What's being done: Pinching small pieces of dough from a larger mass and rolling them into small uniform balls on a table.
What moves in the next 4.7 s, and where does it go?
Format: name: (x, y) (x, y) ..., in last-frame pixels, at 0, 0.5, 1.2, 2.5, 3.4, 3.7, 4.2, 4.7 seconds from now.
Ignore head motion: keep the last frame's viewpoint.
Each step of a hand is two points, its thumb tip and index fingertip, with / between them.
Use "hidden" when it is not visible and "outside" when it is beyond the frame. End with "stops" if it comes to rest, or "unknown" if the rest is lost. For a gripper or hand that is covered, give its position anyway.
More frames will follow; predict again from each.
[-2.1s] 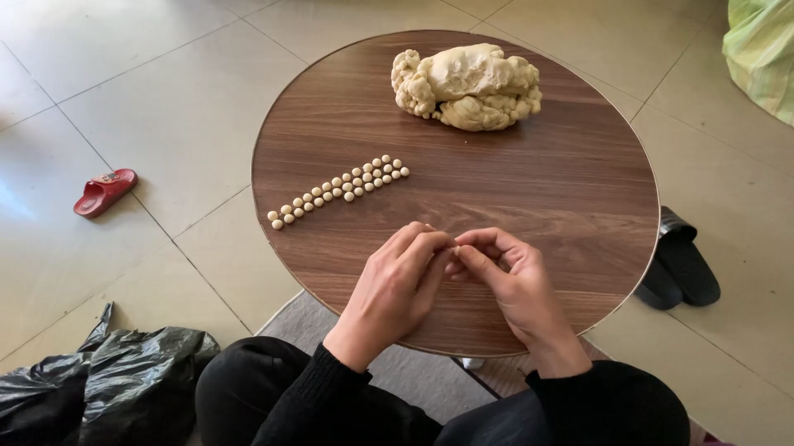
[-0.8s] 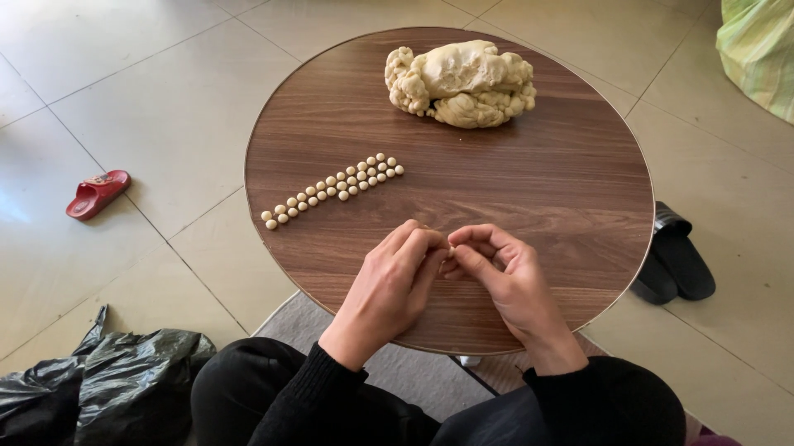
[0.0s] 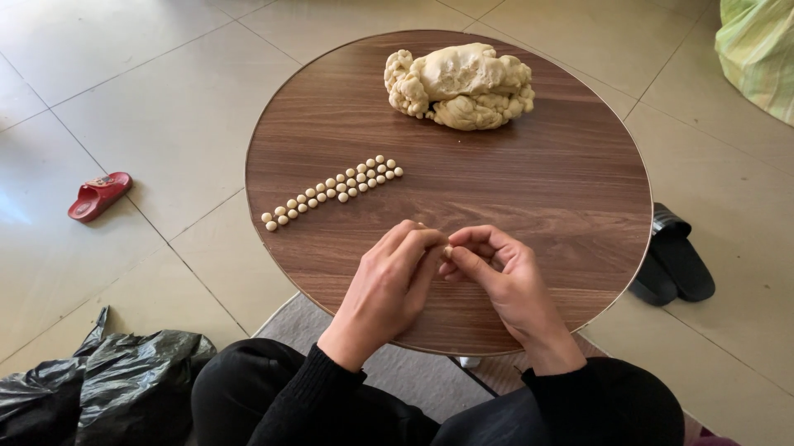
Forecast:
small dough ball: (448, 250) (448, 248) (449, 251) hidden hidden hidden hidden (333, 200)
left hand: (439, 249)/(445, 245) (438, 251)/(441, 246) (447, 261)/(449, 248) (380, 234)/(382, 224) (329, 202)/(324, 199) (327, 201)/(325, 204) (342, 208)/(346, 205) (391, 225)/(384, 230)
right hand: (453, 249)/(449, 237) (454, 249)/(450, 238) (457, 244)/(450, 231) (453, 248)/(444, 230) (444, 251)/(434, 242) (444, 252)/(434, 243) (440, 248)/(429, 242) (466, 87)/(465, 83)

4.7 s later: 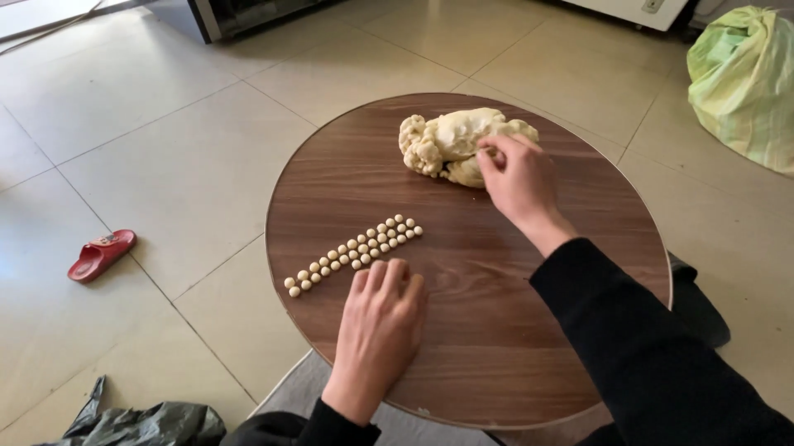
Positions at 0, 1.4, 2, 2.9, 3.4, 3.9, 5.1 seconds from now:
small dough ball: hidden (467, 293) (464, 308) (451, 301) (445, 297) (454, 304) (468, 311)
left hand: (419, 293)/(413, 298) (454, 314)/(456, 281) (461, 315)/(469, 295) (448, 307)/(452, 305) (446, 299)/(447, 290) (451, 304)/(452, 289) (467, 319)/(472, 308)
right hand: (481, 153)/(479, 148) (476, 300)/(467, 290) (466, 305)/(461, 296) (479, 146)/(473, 148) (479, 168)/(485, 163) (466, 299)/(456, 279) (471, 309)/(468, 300)

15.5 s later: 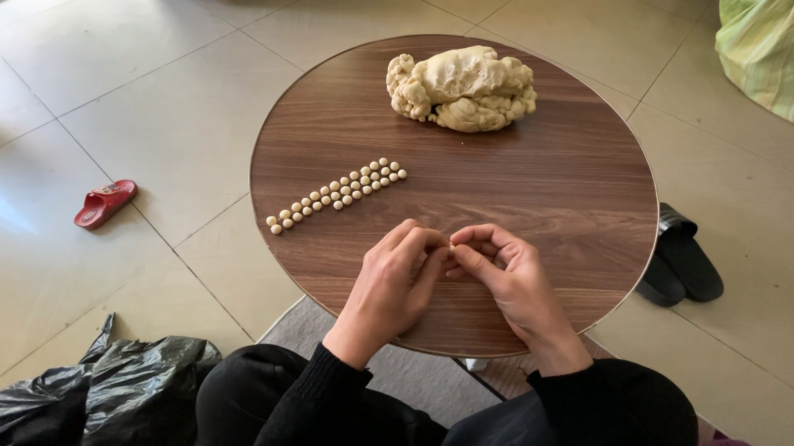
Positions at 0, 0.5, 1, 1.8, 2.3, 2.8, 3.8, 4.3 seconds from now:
small dough ball: (450, 248) (450, 248) (451, 250) (453, 251) (454, 248) (435, 238) (360, 218) (328, 210)
left hand: (443, 251)/(445, 247) (445, 251)/(445, 248) (442, 252)/(447, 249) (445, 254)/(453, 246) (444, 255)/(452, 243) (428, 245)/(432, 233) (327, 214)/(324, 211) (325, 211)/(323, 212)

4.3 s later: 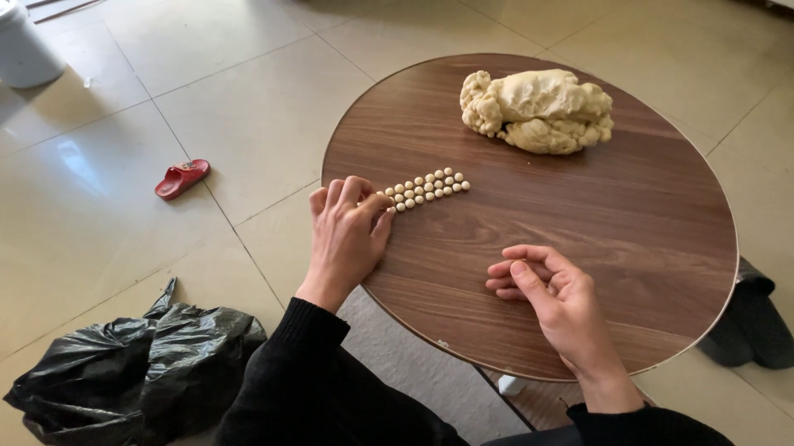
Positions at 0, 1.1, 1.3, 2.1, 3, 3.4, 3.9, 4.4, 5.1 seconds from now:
small piece of dough: hidden hidden hidden (568, 133) (503, 238) (502, 245) (538, 228) (533, 231) (505, 245)
left hand: (391, 211)/(389, 212) (475, 245)/(473, 241) (474, 243)/(468, 245) (482, 246)/(471, 252) (499, 241)/(508, 231) (498, 243)/(505, 240) (506, 252)/(512, 247) (493, 247)/(507, 234) (501, 243)/(509, 239)
right hand: (514, 265)/(504, 257) (533, 107)/(522, 88) (531, 98)/(523, 100) (575, 133)/(572, 129) (504, 240)/(497, 233) (502, 243)/(493, 249) (546, 229)/(542, 215) (541, 228)/(535, 217) (503, 248)/(501, 239)

